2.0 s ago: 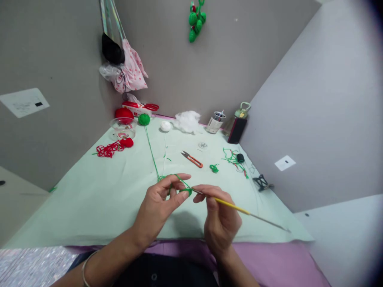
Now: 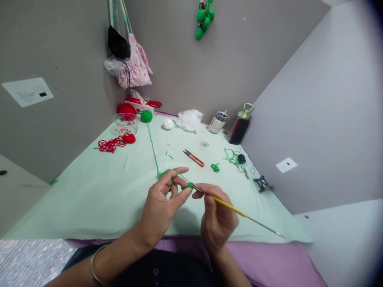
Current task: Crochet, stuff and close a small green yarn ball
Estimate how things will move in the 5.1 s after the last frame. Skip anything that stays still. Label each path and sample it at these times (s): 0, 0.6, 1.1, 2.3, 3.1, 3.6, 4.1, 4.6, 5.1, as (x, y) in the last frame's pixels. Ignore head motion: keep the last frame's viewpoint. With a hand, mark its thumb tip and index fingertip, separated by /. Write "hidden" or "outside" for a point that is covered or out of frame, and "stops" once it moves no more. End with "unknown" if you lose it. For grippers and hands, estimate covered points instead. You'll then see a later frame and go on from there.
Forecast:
yellow-handled crochet hook: (231, 207) (234, 204) (234, 193) (227, 184) (226, 207) (227, 196) (227, 196) (226, 192) (224, 190)
small green crochet piece: (189, 187) (188, 189) (188, 190) (191, 190) (191, 190) (192, 194) (192, 192) (189, 188) (194, 193)
left hand: (191, 186)/(188, 173) (192, 186)/(193, 173) (191, 188)/(193, 173) (192, 189)/(195, 178) (193, 187)/(195, 177) (196, 192)/(194, 172) (197, 192)/(197, 176) (193, 185)/(190, 169) (197, 188)/(195, 171)
right hand: (205, 194)/(198, 190) (208, 193)/(202, 189) (217, 188)/(210, 189) (214, 183)/(207, 184) (205, 194)/(198, 190) (208, 190)/(201, 190) (209, 188)/(202, 185) (206, 187)/(199, 185) (206, 185)/(200, 183)

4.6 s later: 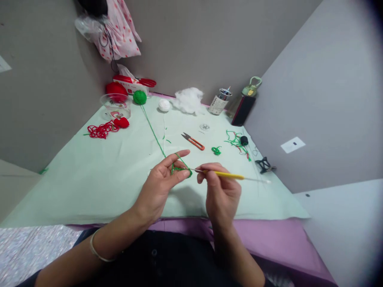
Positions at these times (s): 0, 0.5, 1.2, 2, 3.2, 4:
yellow-handled crochet hook: (229, 175) (227, 174) (226, 166) (222, 203) (230, 184) (211, 202)
left hand: (192, 169)/(189, 152) (197, 173)/(195, 155) (193, 174)/(194, 160) (187, 177)/(193, 163) (192, 175)/(189, 152) (195, 167)/(195, 156)
right hand: (206, 171)/(198, 168) (207, 169)/(200, 167) (215, 165)/(209, 168) (203, 183)/(194, 181) (209, 176)/(201, 172) (198, 177)/(192, 171)

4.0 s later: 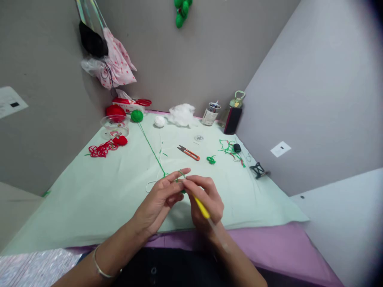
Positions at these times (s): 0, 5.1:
yellow-handled crochet hook: (203, 210) (172, 155)
small green crochet piece: (182, 187) (162, 150)
left hand: (187, 178)/(189, 168) (162, 142)/(164, 142)

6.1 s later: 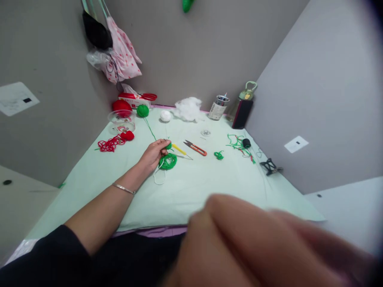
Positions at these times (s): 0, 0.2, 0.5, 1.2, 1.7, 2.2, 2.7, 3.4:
yellow-handled crochet hook: (179, 150) (179, 149) (179, 147) (216, 149) (208, 141) (198, 145) (198, 144) (205, 142)
small green crochet piece: (168, 146) (168, 145) (167, 144) (191, 146) (192, 145) (180, 149) (179, 148) (186, 146)

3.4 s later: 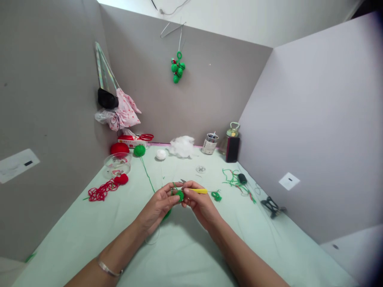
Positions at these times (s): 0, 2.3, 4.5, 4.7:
right hand: (184, 188)/(184, 189) (224, 132)/(226, 131) unknown

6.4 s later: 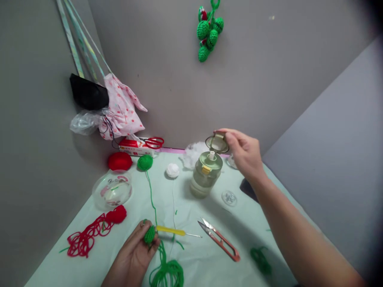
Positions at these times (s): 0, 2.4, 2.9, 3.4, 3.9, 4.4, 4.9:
yellow-handled crochet hook: (172, 231) (175, 244) (187, 272) outside hidden hidden hidden
small green crochet piece: (150, 234) (151, 244) (160, 269) outside outside hidden outside
green flip-lid water bottle: (206, 174) (271, 149) stops
black smartphone: (247, 189) (270, 198) (275, 163) stops
left hand: (148, 231)/(146, 224) (148, 247)/(145, 229) unknown
right hand: (225, 135)/(216, 134) (255, 186)/(262, 172) (269, 155)/(284, 155) (222, 269)/(226, 275) outside unknown

